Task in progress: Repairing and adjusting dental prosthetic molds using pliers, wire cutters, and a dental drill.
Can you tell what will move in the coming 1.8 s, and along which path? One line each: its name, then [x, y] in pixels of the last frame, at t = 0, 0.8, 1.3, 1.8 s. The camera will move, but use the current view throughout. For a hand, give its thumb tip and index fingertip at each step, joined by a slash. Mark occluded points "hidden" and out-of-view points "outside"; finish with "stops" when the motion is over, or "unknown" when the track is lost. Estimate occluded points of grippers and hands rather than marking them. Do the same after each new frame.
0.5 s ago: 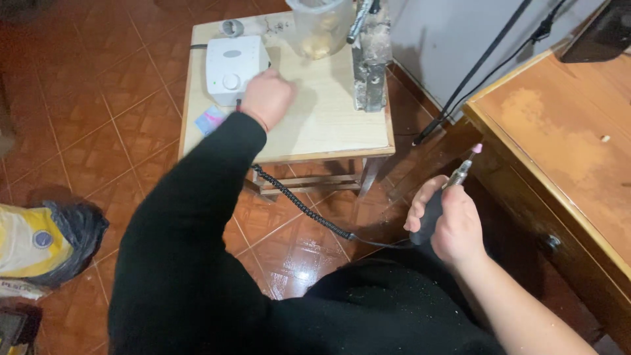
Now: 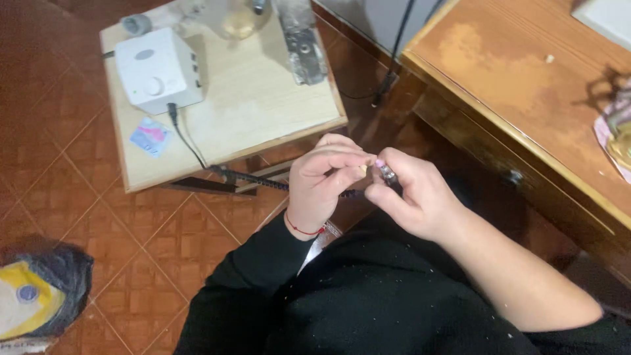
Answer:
small dental prosthetic tooth piece: [363, 169] [377, 175] stops
left hand: [363, 169]/[368, 159] [379, 178]/[378, 170] [374, 174]/[372, 168] [373, 174]/[373, 165]

